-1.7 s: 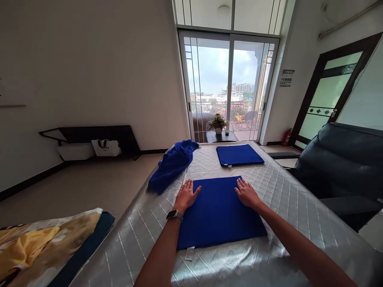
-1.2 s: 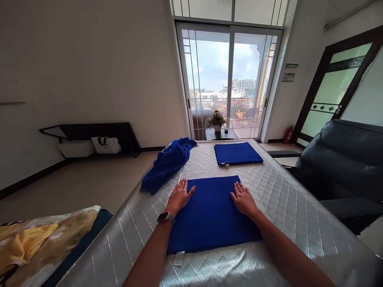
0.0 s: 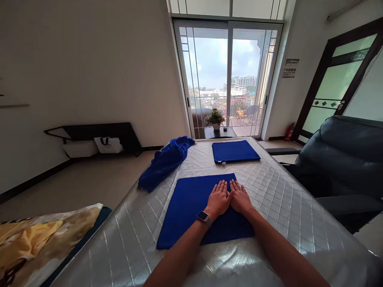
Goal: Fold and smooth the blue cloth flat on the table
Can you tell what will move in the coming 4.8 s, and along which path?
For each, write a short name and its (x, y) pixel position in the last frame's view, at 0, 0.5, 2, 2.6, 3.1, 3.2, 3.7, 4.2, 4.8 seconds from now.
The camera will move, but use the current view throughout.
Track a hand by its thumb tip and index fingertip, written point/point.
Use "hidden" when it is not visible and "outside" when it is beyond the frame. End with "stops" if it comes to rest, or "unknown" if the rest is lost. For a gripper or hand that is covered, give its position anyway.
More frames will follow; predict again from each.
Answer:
left hand: (233, 193)/(229, 183) (198, 195)/(193, 185) (188, 196)/(180, 187) (188, 194)/(179, 187) (229, 180)/(226, 175) (230, 180)/(228, 176) (200, 185)/(197, 178) (191, 186)/(184, 179) (191, 186)/(185, 179)
right hand: (228, 192)/(230, 182) (227, 191)/(231, 182) (225, 182)/(229, 174) (225, 181)/(229, 174) (227, 182)/(228, 174) (228, 182)/(228, 174) (226, 181)/(229, 173) (226, 182)/(229, 174) (228, 184)/(231, 176)

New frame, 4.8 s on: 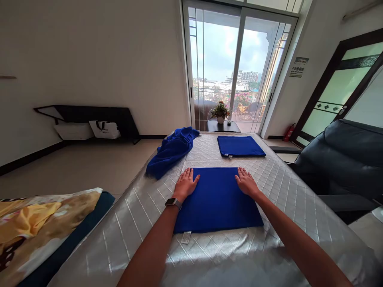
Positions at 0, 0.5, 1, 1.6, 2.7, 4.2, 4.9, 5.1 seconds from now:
left hand: (199, 175)/(192, 169) (199, 175)/(192, 169) (236, 184)/(232, 177) (200, 190)/(193, 180) (196, 192)/(188, 181) (196, 204)/(190, 189) stops
right hand: (236, 176)/(238, 169) (235, 184)/(238, 176) (236, 185)/(238, 176) (236, 184)/(238, 176) (237, 197)/(241, 185) (238, 196)/(240, 185) (241, 209)/(243, 195) (240, 209)/(244, 195)

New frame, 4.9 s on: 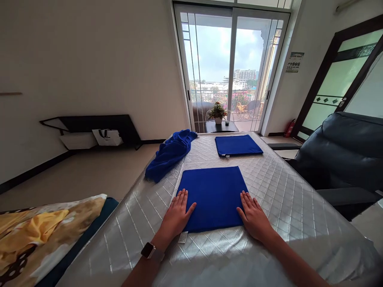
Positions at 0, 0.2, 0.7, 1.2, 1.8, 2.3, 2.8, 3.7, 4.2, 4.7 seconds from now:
left hand: (194, 205)/(188, 191) (194, 205)/(188, 191) (228, 207)/(222, 190) (229, 214)/(227, 195) (200, 220)/(194, 201) (199, 220)/(193, 201) (221, 203)/(217, 187) (198, 181)/(191, 174) stops
right hand: (237, 207)/(240, 194) (237, 208)/(240, 194) (237, 208)/(241, 194) (238, 208)/(241, 194) (238, 209)/(240, 195) (233, 185)/(235, 176) (231, 184)/(234, 175) (232, 184)/(234, 175) (231, 179)/(234, 171) (229, 174)/(232, 167)

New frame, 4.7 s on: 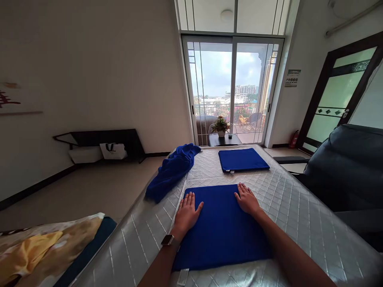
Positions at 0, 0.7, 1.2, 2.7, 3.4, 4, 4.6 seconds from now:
left hand: (202, 203)/(193, 194) (196, 200)/(186, 192) (239, 193)/(235, 186) (197, 195)/(190, 188) (197, 194)/(190, 188) (199, 193)/(188, 187) (241, 202)/(235, 193)
right hand: (236, 193)/(238, 185) (235, 192)/(237, 183) (237, 194)/(236, 184) (235, 194)/(238, 185) (237, 202)/(240, 191) stops

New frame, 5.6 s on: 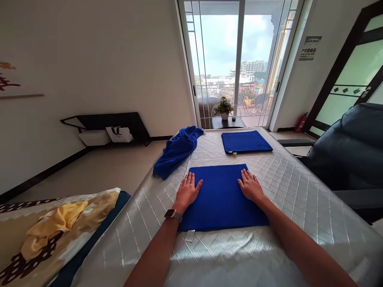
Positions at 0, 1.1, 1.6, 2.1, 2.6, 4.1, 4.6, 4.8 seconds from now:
left hand: (202, 181)/(193, 174) (201, 181)/(193, 173) (203, 179)/(193, 173) (244, 172)/(239, 166) (209, 175)/(204, 169) (204, 174)/(197, 169) stops
right hand: (239, 179)/(242, 171) (236, 171)/(240, 164) stops

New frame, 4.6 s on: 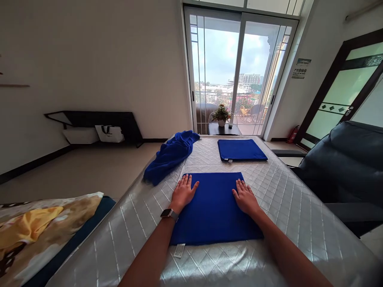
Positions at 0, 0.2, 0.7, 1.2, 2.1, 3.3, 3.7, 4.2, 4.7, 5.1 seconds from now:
left hand: (198, 182)/(190, 175) (198, 182)/(190, 175) (196, 180)/(190, 175) (241, 190)/(236, 182) (194, 199)/(187, 188) (195, 198)/(187, 186) (242, 212)/(237, 195) (208, 226)/(204, 205) (195, 229)/(188, 207) (195, 229)/(187, 207)
right hand: (233, 190)/(237, 181) (234, 190)/(237, 181) (234, 190)/(237, 181) (237, 192)/(237, 181) (234, 191)/(237, 181) (237, 211)/(241, 198) (239, 213)/(241, 198) unknown

